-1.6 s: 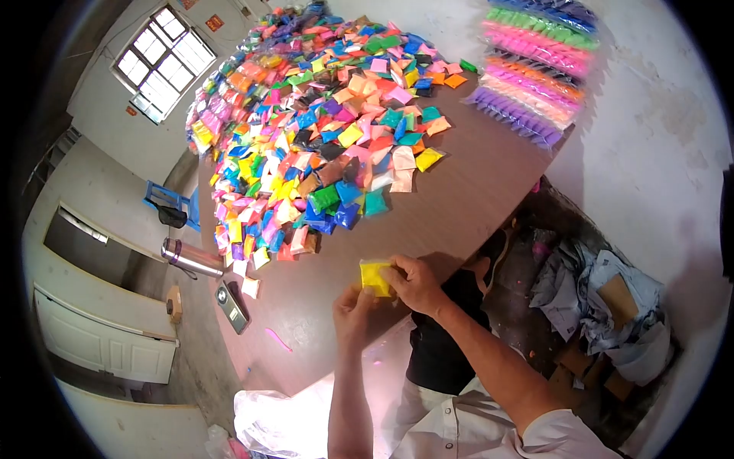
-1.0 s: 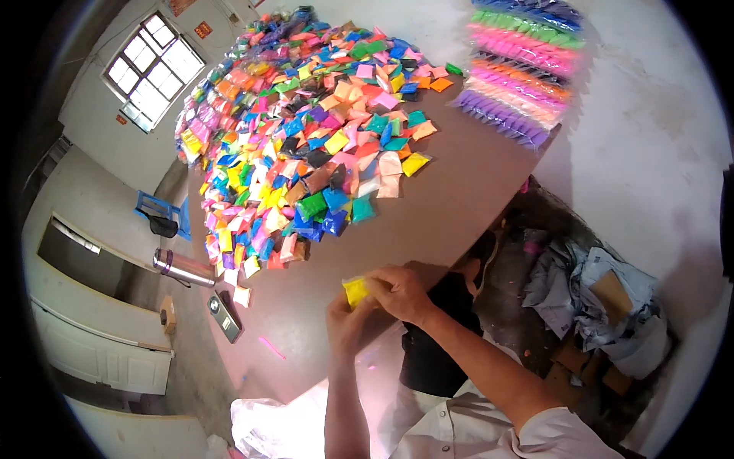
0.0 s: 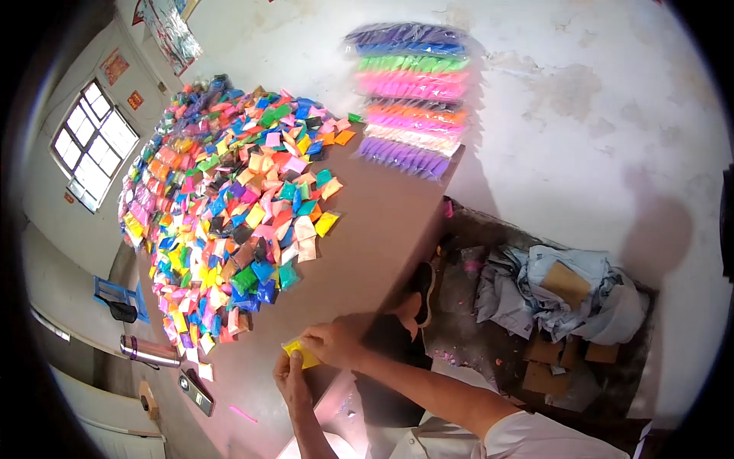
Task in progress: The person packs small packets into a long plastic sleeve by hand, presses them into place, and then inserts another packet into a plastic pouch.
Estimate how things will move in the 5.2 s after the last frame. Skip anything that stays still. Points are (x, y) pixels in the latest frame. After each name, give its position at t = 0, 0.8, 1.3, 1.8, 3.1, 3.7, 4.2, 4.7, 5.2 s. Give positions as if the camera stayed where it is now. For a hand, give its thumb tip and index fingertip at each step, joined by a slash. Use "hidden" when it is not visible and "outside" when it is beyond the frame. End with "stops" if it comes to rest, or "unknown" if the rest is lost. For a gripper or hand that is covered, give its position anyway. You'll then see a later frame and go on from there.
yellow clay packet: (300, 353) (306, 356) (308, 362) (304, 357) (305, 350) (305, 356) (305, 362) stops
left hand: (298, 352)/(302, 344) (284, 353)/(293, 356) (287, 351)/(296, 352) (295, 350)/(302, 345) (312, 365)/(300, 357) (302, 364)/(303, 358) stops
right hand: (302, 340)/(305, 338) (303, 340)/(306, 341) (302, 344)/(306, 345) (300, 342)/(303, 340) (307, 347)/(307, 342) (307, 354)/(302, 346) (308, 356)/(303, 351) stops

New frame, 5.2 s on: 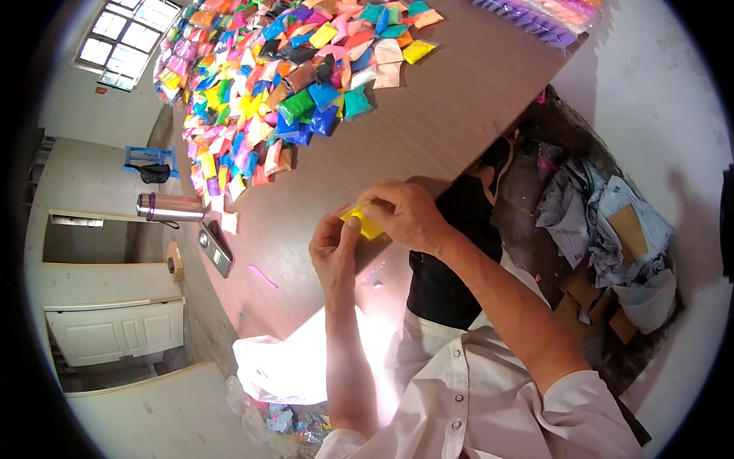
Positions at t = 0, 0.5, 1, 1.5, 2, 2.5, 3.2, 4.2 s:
yellow clay packet: (364, 223) (359, 213) (355, 207) (352, 205) (352, 202) (353, 202) (358, 213) (365, 229)
right hand: (365, 211)/(364, 203) (364, 213)/(361, 197) (365, 212)/(360, 193) (365, 211)/(358, 185) (365, 211)/(360, 181) (366, 210)/(365, 184) (365, 212)/(365, 199) (363, 208)/(364, 206)

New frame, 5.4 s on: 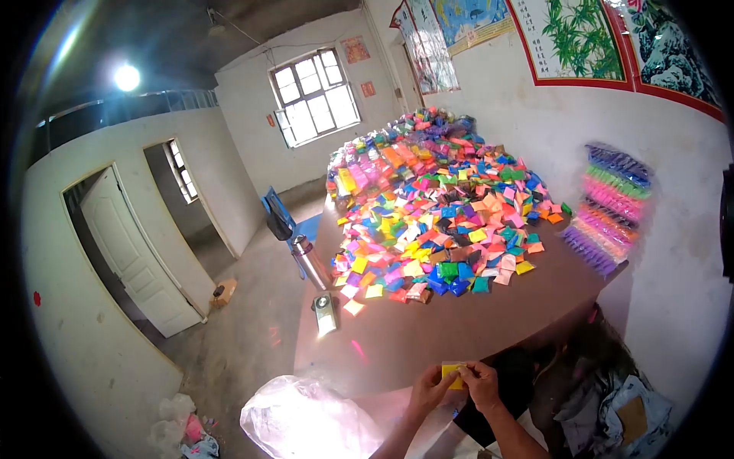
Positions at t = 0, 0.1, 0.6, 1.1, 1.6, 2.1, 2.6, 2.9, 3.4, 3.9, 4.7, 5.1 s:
yellow clay packet: (453, 375) (452, 378) (460, 383) (456, 381) (453, 380) (453, 384) (454, 388) (452, 391) (453, 391) (450, 403) (439, 368) (407, 336)
left hand: (453, 369)/(452, 369) (451, 374)/(453, 373) (459, 385)/(459, 388) (453, 387)/(453, 387) (455, 389)/(453, 386) (461, 390)/(457, 389) (452, 386)/(452, 385) (450, 387)/(450, 386) (448, 380)/(449, 381) (444, 388)/(446, 391) (426, 355)/(430, 361) (397, 323)/(398, 329)
right hand: (460, 367)/(458, 367) (460, 371)/(457, 369) (467, 380)/(464, 377) (466, 377)/(461, 374) (463, 381)/(459, 374) (464, 379)/(460, 377) (463, 381)/(460, 379) (462, 383)/(460, 383) (458, 387)/(457, 384) (454, 393)/(455, 390) (449, 354)/(448, 356) (481, 318)/(481, 318)

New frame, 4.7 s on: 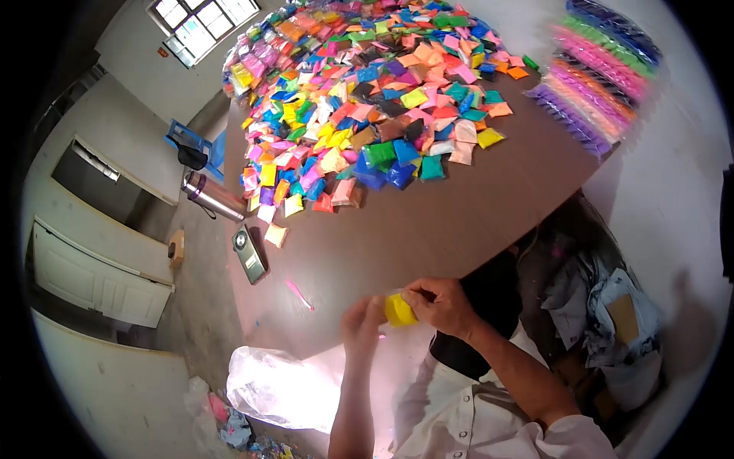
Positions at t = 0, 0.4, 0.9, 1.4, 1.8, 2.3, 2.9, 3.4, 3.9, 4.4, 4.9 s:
yellow clay packet: (399, 310) (347, 264) (338, 258) (336, 255) (337, 251) (328, 253) stops
yellow clay packet: (490, 138) (490, 138) (490, 138) (491, 154) (469, 224) (457, 251) (431, 247) (426, 253) (428, 255) (427, 258) (453, 215)
left hand: (376, 297)/(384, 301) (328, 251)/(333, 257) (321, 246)/(322, 247) (319, 245)/(315, 243) (323, 248)/(315, 241) (366, 265)/(358, 248) (421, 252)/(418, 248) (421, 246)/(421, 250) (423, 245)/(428, 249) (421, 242)/(425, 244) (450, 213)/(447, 216)
right hand: (407, 295)/(407, 295) (442, 228)/(442, 227) (504, 145)/(503, 130) (504, 160)/(500, 147) (484, 231)/(482, 217) (474, 258)/(472, 245) (441, 244)/(442, 239) (440, 243)/(441, 240) (441, 243)/(440, 240) (435, 245)/(435, 239) (462, 209)/(462, 206)

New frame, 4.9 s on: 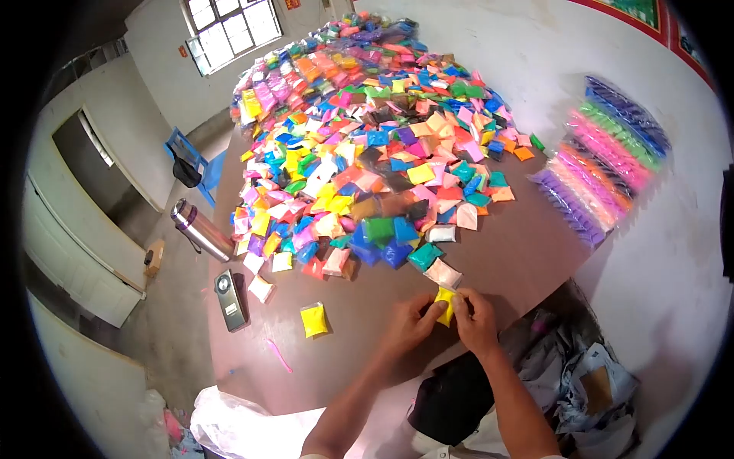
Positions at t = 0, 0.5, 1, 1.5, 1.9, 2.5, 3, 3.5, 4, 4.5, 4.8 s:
yellow clay packet: (445, 304) (453, 294) (457, 295) (458, 295) (449, 304) (444, 307) (448, 299) (446, 292) (456, 293) (453, 299) (451, 306)
left hand: (443, 304)/(439, 304) (451, 306)/(448, 299) (451, 305)/(453, 300) (450, 305)/(448, 306) (448, 303)/(448, 305) (438, 293)/(441, 299) (444, 301)/(448, 300) (445, 304)/(444, 299) (449, 311)/(443, 287) (449, 309)/(446, 299) (446, 303)/(448, 301)
right hand: (455, 300)/(455, 296) (469, 294)/(468, 291) (472, 293)/(469, 293) (471, 296)/(470, 293) (462, 300)/(460, 297) (453, 306)/(453, 298) (458, 301)/(458, 301) (460, 296)/(462, 292) (470, 297)/(468, 296) (466, 297)/(464, 291) (460, 303)/(460, 298)

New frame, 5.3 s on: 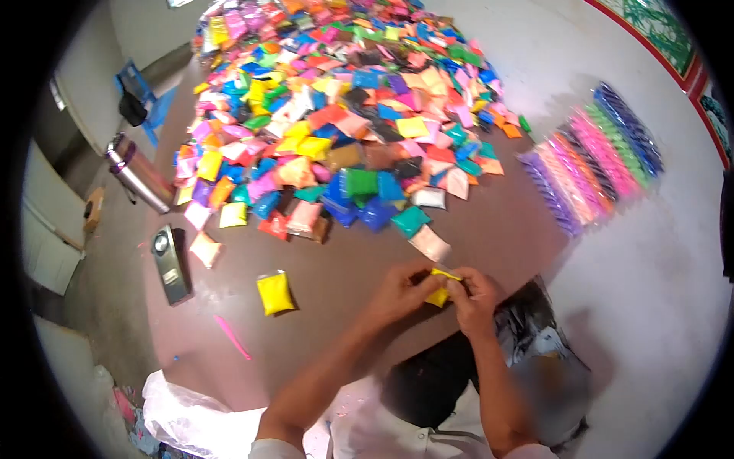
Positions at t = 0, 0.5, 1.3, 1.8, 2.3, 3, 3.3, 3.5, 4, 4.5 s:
yellow clay packet: (440, 288) (439, 287) (436, 283) (440, 279) (445, 277) (443, 269) (448, 268) (446, 270) stops
right hand: (450, 283)/(450, 274) (450, 280)/(448, 275) (445, 282)/(446, 271) (447, 282)/(448, 270) (450, 279)/(452, 268) (447, 280)/(456, 258) (452, 279)/(460, 260) (451, 280)/(455, 264) stops

